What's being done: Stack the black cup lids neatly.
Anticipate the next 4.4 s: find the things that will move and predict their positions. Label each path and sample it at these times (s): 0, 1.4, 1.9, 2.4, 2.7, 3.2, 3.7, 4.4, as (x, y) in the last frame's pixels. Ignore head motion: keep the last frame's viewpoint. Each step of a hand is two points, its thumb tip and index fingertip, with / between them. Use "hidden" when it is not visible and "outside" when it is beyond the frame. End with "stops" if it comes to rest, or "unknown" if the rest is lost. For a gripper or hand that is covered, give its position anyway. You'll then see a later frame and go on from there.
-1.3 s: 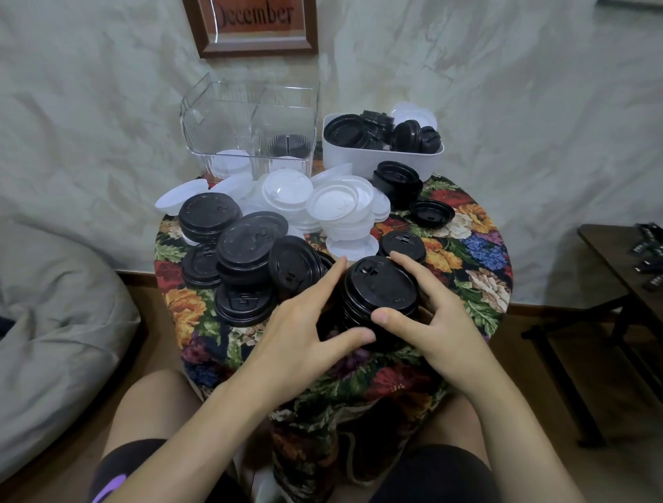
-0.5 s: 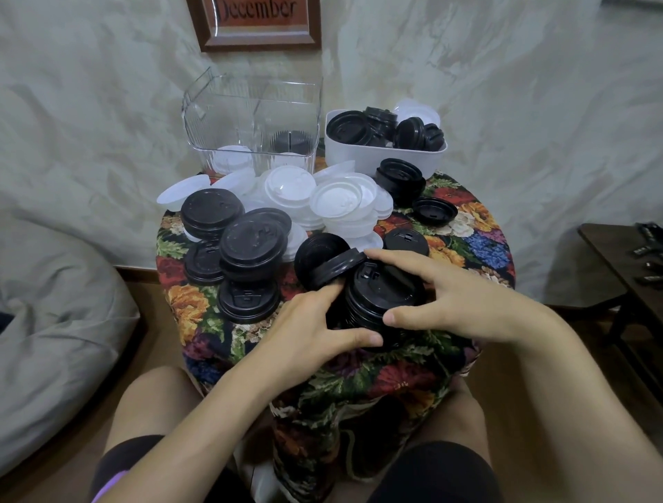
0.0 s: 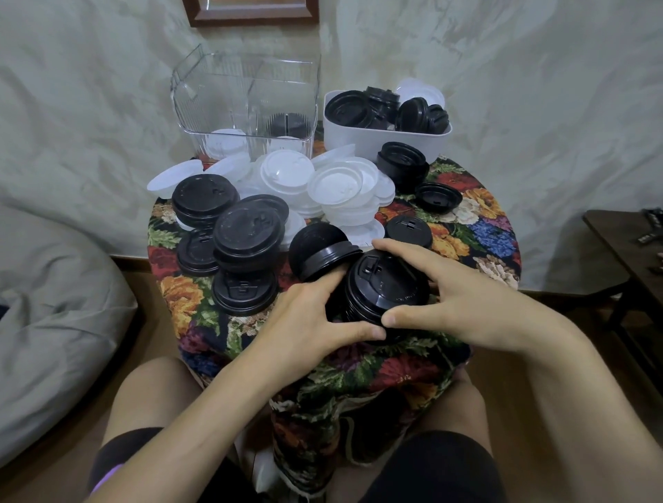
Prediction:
tall stack of large black lids: (385, 291) (370, 288) (365, 287) (367, 287) (378, 301) (373, 313) (371, 304) (369, 300)
large black cup lids: (204, 197) (204, 197) (204, 191) (217, 157) (351, 248) (374, 266) (373, 269) (371, 272)
short stack of black sip lids: (329, 259) (313, 225) stops
left hand: (387, 332)/(370, 261) (233, 218)/(229, 202) (209, 219)/(195, 185) (217, 186)/(206, 147) (343, 278)/(344, 232) (361, 297)/(373, 245) (371, 315)/(356, 235) (372, 317)/(358, 240)
right hand: (382, 320)/(370, 237) (353, 307)/(375, 237) (358, 310)/(376, 237) (354, 309)/(376, 237) (352, 311)/(393, 226) (377, 295)/(388, 233) (367, 298)/(380, 241) (369, 310)/(370, 241)

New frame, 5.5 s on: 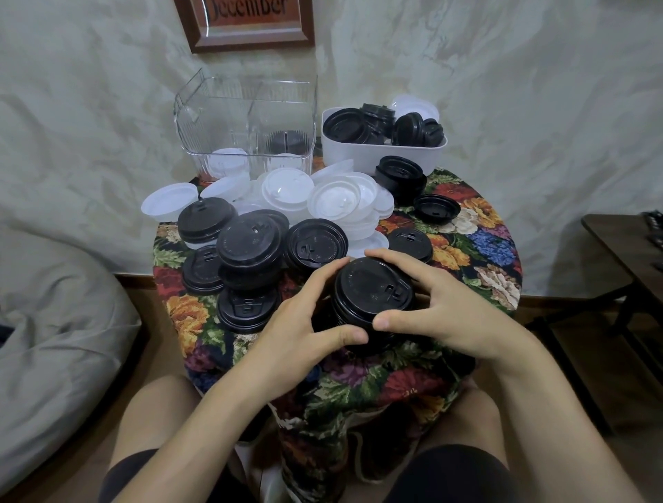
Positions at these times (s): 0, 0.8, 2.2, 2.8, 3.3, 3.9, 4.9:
tall stack of large black lids: (371, 316) (376, 316) (360, 306) (364, 304) (379, 324) (368, 324) (372, 312)
short stack of large black lids: (206, 219) (206, 219) (206, 215) (309, 221) (370, 279) (372, 280) (377, 287)
left hand: (372, 337)/(353, 259) (370, 336)/(354, 246) (210, 235)/(202, 206) (300, 248)/(302, 204) (366, 303)/(370, 262) (381, 334)/(366, 264) (384, 342)/(364, 263)
right hand: (376, 326)/(363, 257) (359, 322)/(377, 254) (357, 325)/(375, 250) (351, 323)/(378, 247) (360, 321)/(394, 239) (365, 306)/(377, 246) (372, 316)/(370, 247)

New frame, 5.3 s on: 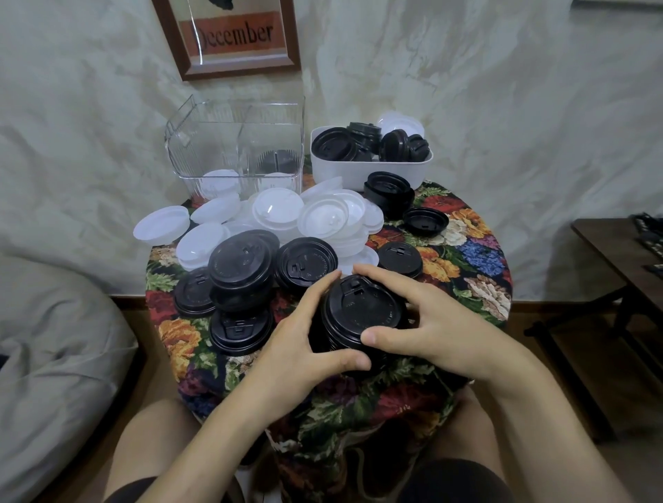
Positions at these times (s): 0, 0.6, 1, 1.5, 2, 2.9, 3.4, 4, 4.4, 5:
tall stack of large black lids: (360, 332) (367, 332) (365, 327) (367, 323) (368, 330) (371, 325) (370, 308) (369, 315) (370, 314) (377, 319)
short stack of large black lids: (362, 308) (367, 309) (367, 304) (368, 302) (369, 309) (373, 304) (371, 292) (371, 298) (372, 296) (377, 302)
small black lids, nested: (388, 185) (388, 185) (388, 185) (388, 185) (388, 185) (388, 185) (385, 185) (389, 223) (396, 237) (400, 242)
left hand: (374, 367)/(347, 272) (377, 371)/(354, 274) (371, 356)/(354, 282) (372, 360)/(353, 284) (377, 360)/(348, 268) (373, 352)/(354, 273) (375, 352)/(354, 271) (375, 351)/(353, 274) (375, 351)/(353, 273) (378, 354)/(351, 267)
right hand: (363, 338)/(351, 271) (349, 345)/(358, 277) (364, 341)/(366, 259) (364, 341)/(365, 267) (366, 342)/(364, 268) (386, 270)/(379, 242) (392, 205)/(391, 189) (417, 216)/(405, 212) (426, 220)/(419, 216) (403, 304)/(386, 285)

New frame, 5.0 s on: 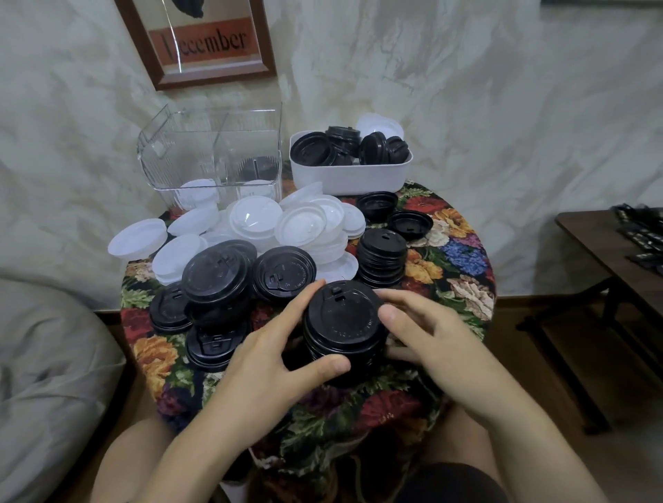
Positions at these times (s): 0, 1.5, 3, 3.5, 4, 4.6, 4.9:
tall stack of large black lids: (345, 332) (472, 236) (457, 242) stops
short stack of large black lids: (345, 313) (480, 216) (464, 220) stops
short stack of black sip lids: (284, 273) (284, 273) (314, 281) (341, 334) (333, 356) (354, 341) (339, 346)
short stack of black sip lids: (217, 346) (217, 346) (225, 347) (261, 326) (277, 331) (298, 341) (311, 361)
left hand: (354, 365)/(326, 275) (478, 256)/(422, 205) (220, 362)/(221, 344) (254, 362)/(258, 342) (265, 362)/(270, 341) (294, 374)/(294, 342) (315, 389)/(294, 323)
right hand: (378, 312)/(363, 291) (506, 222)/(477, 221) (328, 303)/(324, 298) (360, 318)/(360, 294) (329, 378)/(331, 321) (360, 361)/(362, 313) (343, 367)/(345, 316)

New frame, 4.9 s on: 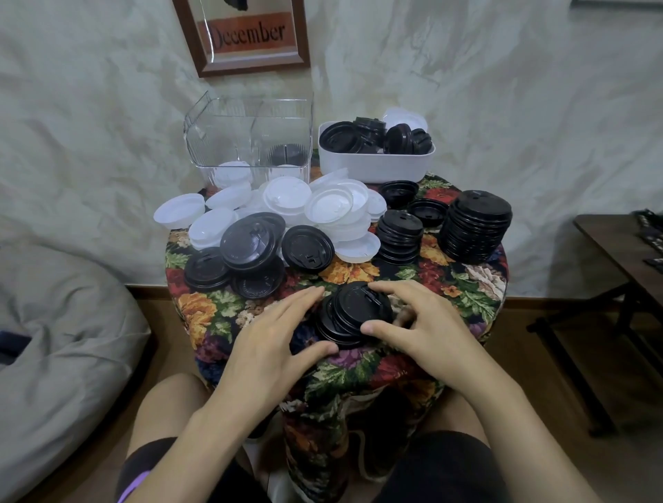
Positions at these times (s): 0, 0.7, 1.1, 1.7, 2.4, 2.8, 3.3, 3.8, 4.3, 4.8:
small black lids, nested: (400, 227) (400, 227) (400, 227) (396, 226) (368, 278) (354, 307) (366, 303) (354, 311) stops
short stack of black sip lids: (362, 307) (344, 312) (345, 312) (350, 303) (346, 315) (344, 326) (339, 317) hidden hidden hidden
short stack of black sip lids: (334, 324) (336, 336) (337, 336) (353, 326) (348, 332) hidden hidden hidden hidden hidden
left hand: (338, 343)/(321, 287) (334, 329)/(321, 291) (336, 332)/(325, 292) (355, 323)/(333, 272) (356, 333)/(336, 277) (351, 338)/(333, 272) (357, 338)/(335, 283) (347, 342)/(333, 274) (351, 344)/(327, 266) (344, 330)/(333, 284)
right hand: (364, 326)/(367, 284) (346, 334)/(342, 284) (345, 336)/(342, 285) (382, 239)/(407, 206) (370, 306)/(369, 263) (355, 329)/(352, 288) (358, 323)/(369, 268) (366, 333)/(363, 279) (355, 333)/(359, 276) (351, 333)/(353, 274)

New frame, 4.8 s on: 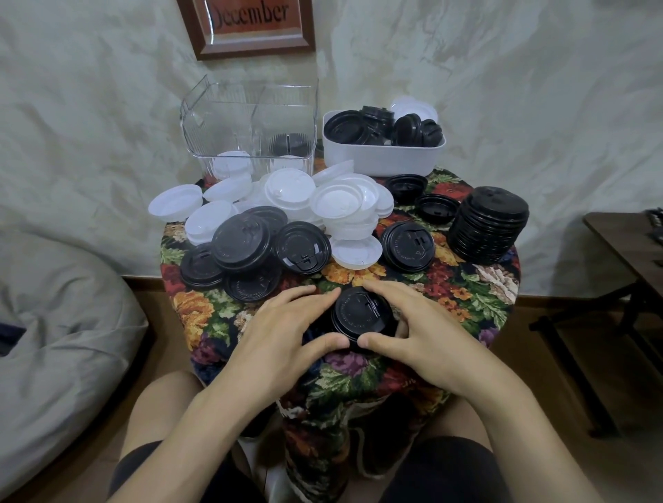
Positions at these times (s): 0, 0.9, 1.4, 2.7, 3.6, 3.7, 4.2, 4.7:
small black cup lid: (408, 245) (406, 243) (375, 302) (372, 304) (358, 308) stops
left hand: (350, 335)/(338, 284) (357, 334)/(340, 274) (360, 336)/(339, 278) (364, 342)/(341, 288) (355, 343)/(332, 279) (354, 343)/(336, 276) (347, 327)/(339, 278) (353, 331)/(342, 280)
right hand: (357, 338)/(359, 274) (396, 267)/(420, 213) (371, 321)/(372, 271) (359, 320)/(372, 271) (345, 332)/(353, 268) (345, 332)/(354, 268) (363, 334)/(364, 272) (371, 333)/(370, 280)

